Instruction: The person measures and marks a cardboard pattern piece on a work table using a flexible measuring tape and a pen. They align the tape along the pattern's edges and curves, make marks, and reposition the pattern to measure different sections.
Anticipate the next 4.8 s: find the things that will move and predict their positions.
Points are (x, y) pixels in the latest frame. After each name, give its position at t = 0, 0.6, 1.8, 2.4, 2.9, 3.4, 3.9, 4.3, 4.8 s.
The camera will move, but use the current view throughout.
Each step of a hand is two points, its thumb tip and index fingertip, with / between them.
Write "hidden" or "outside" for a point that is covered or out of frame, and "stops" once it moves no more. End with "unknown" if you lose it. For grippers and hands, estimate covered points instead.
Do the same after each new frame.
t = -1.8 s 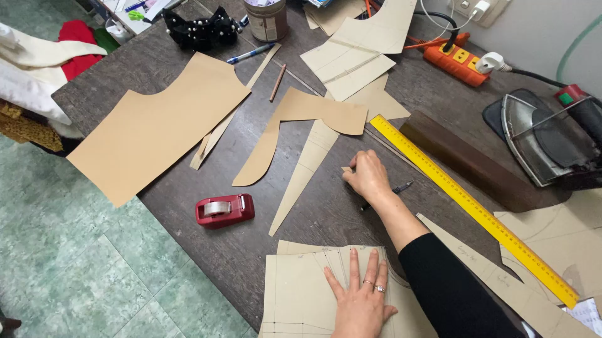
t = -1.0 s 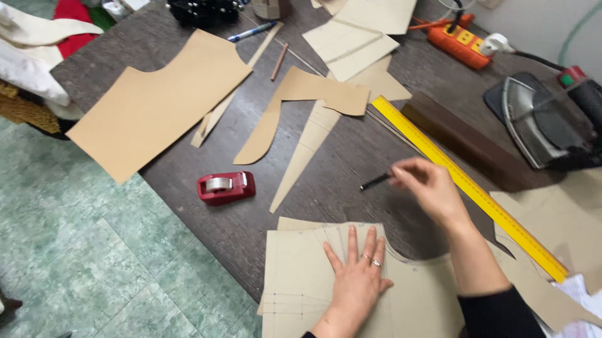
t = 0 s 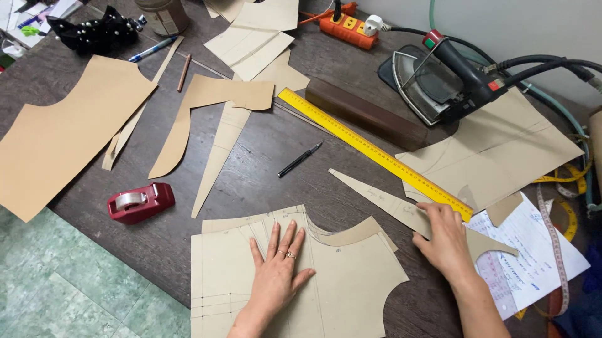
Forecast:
beige bodice pattern with drawn dart lines: (296, 284) (296, 284) (293, 299) (298, 296) (297, 296) (297, 296) (301, 276) (296, 281) (296, 280)
slashed and taped bodice pattern: (348, 233) (348, 233) (348, 233) (348, 233) (317, 240) (311, 237) (304, 207) stops
long tapered cardboard piece with handwriting: (423, 220) (444, 202) (448, 218) stops
left hand: (314, 271)/(302, 230) (314, 272)/(302, 230) (252, 252)/(240, 229) (280, 236)/(275, 219) (291, 222)/(286, 208) (293, 217)/(289, 218) (297, 243)/(294, 219) (275, 268)/(260, 239) (271, 275)/(256, 244)
right hand: (417, 236)/(418, 208) (437, 223)/(454, 191) (375, 268)/(364, 263) (374, 258)/(367, 254) (372, 257)/(365, 258) (374, 254)/(369, 253) (376, 233)/(373, 232) (367, 238)/(362, 235) (373, 245)/(377, 243)

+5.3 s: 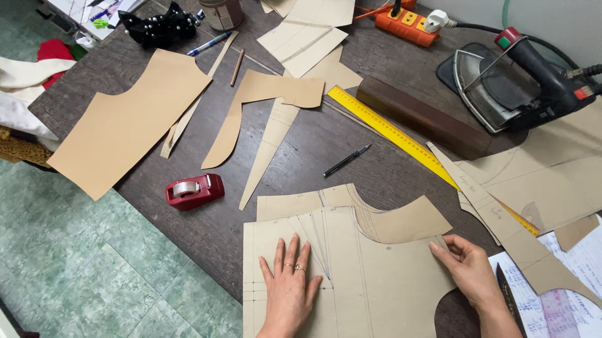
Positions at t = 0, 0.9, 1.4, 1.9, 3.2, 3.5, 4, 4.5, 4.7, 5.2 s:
beige bodice pattern with drawn dart lines: (345, 280) (358, 286) (362, 288) (359, 287) (362, 287) (361, 287) (359, 287) (361, 284) (361, 282) (345, 297)
left hand: (319, 278)/(307, 245) (261, 266)/(246, 245) (262, 269)/(261, 263) (264, 269)/(264, 268) (264, 269)/(264, 268) (264, 269)/(263, 269) (265, 269)/(263, 269) (264, 268)/(262, 266) (265, 268)/(261, 268) (238, 289)/(244, 277)
right hand: (432, 246)/(431, 247) (453, 265)/(447, 265) (449, 260)/(445, 263) (448, 258)/(450, 266) (448, 258)/(448, 264) (448, 257)/(446, 264) (449, 256)/(448, 265) (453, 253)/(449, 265) (452, 252)/(448, 264) (466, 248)/(445, 260)

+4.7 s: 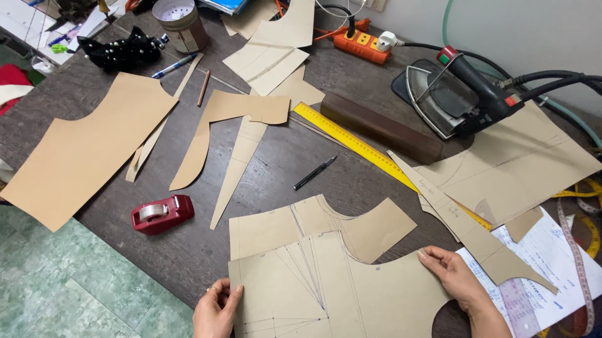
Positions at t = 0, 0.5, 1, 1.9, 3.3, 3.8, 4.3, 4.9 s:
beige bodice pattern with drawn dart lines: (336, 292) (323, 309) (164, 228) (196, 225) (178, 234) (190, 232) (201, 230) (204, 231)
slashed and taped bodice pattern: (320, 219) (320, 219) (320, 219) (320, 219) (321, 242) (352, 289) stops
left hand: (240, 288)/(237, 288) (214, 312)/(220, 299) (105, 304)/(97, 293) (126, 291)/(119, 288) (119, 305)/(121, 313) unknown
right hand: (418, 254)/(416, 265) (430, 249)/(413, 262) (424, 250)/(413, 260) (403, 230)/(418, 215) (413, 222)/(419, 212) (439, 248)/(439, 231) (432, 248)/(430, 238) (433, 248)/(434, 231)

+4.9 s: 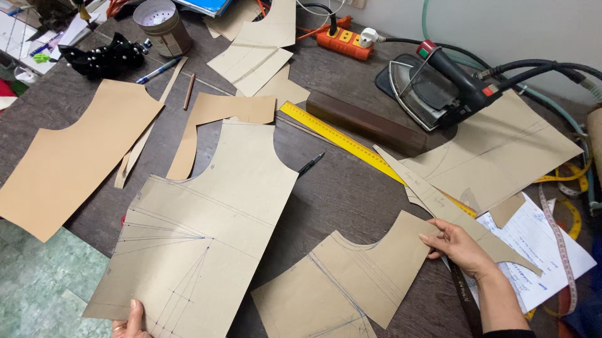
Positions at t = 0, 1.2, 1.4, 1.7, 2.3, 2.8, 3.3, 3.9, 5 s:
beige bodice pattern with drawn dart lines: (198, 235) (212, 239) (236, 246) (286, 260) (280, 203) (263, 154) (282, 135) (295, 122) (295, 122)
slashed and taped bodice pattern: (340, 281) (346, 276) (359, 266) (405, 246) (361, 263) (328, 272) (335, 276) (323, 265) (323, 265)
yellow and white flexible measuring tape: (556, 235) (556, 235) (556, 235) (556, 235) (556, 235) (556, 235) (556, 235) (575, 215) (439, 226)
left hand: (135, 301)/(133, 309) (140, 299)/(137, 297) (151, 297)/(145, 289) (177, 289)/(174, 283) (182, 236)/(180, 227) (178, 162)/(177, 154) (214, 140)/(205, 127) (315, 294)/(324, 267) (328, 283)/(333, 266)
right hand: (421, 239)/(423, 222) (424, 236)/(426, 222) (425, 232)/(427, 224) (419, 239)/(416, 234) (419, 243)/(419, 237) (417, 254)/(415, 250) (439, 275)/(434, 270) (582, 240)/(577, 243) (341, 317)/(327, 301)

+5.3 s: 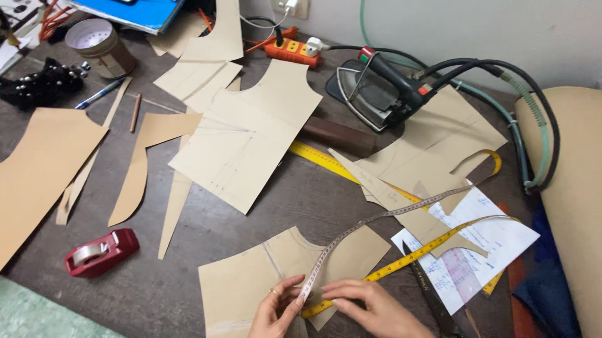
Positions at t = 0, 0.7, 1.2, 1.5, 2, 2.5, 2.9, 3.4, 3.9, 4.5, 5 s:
tan bodice pattern with beige lined reverse: (39, 174) (39, 174) (39, 174) (39, 174) (39, 174) (39, 174) (39, 174) (39, 174) (20, 194) outside (279, 297)
yellow and white flexible measuring tape: (381, 221) (380, 216) (321, 263) hidden outside (14, 313) outside hidden hidden (393, 266) (420, 288)
left hand: (301, 299)/(303, 278) (301, 304)/(306, 289) (296, 312)/(285, 279) (276, 325)/(282, 315) outside outside/(170, 333) (108, 298)/(108, 291) outside outside outside outside/(167, 335)
right hand: (331, 304)/(320, 300) (459, 184)/(454, 186) (399, 188)/(402, 182) outside (394, 253)/(394, 251) (252, 270)/(245, 234) (174, 308)/(172, 300) unknown

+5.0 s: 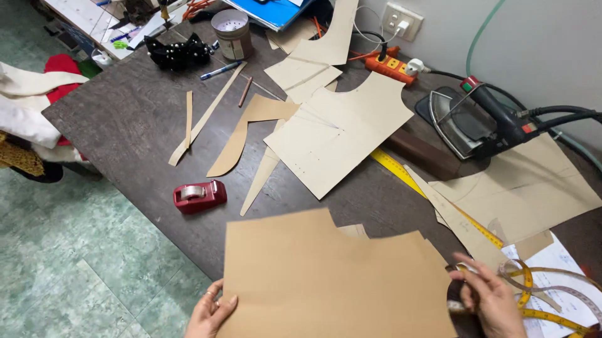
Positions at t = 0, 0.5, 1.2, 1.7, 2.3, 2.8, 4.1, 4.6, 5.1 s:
slashed and taped bodice pattern: (354, 231) (354, 231) (354, 231) (354, 231) (354, 231) (354, 231) (346, 281) (349, 301) (352, 299)
tan bodice pattern with beige lined reverse: (334, 280) (329, 278) (340, 269) (337, 272) (338, 272) (333, 278) (329, 199) (327, 190) (332, 191)
yellow and white flexible measuring tape: (527, 286) (518, 290) (529, 294) (523, 296) (522, 295) (524, 295) (518, 287) (517, 292) (509, 272)
left hand: (233, 297)/(232, 279) (228, 307)/(236, 271) (233, 277)/(233, 275) (225, 272)/(232, 260) (231, 273)/(236, 262) (250, 288)/(255, 280) (266, 223)/(259, 207) (267, 218)/(258, 204) (308, 280)/(311, 255)
right hand: (464, 272)/(461, 252) (433, 286)/(430, 279) (476, 271)/(474, 261) (454, 267)/(449, 252) (455, 269)/(449, 255) (455, 271)/(446, 261) (402, 261)/(394, 252) (407, 289)/(397, 285) (530, 225)/(518, 217)

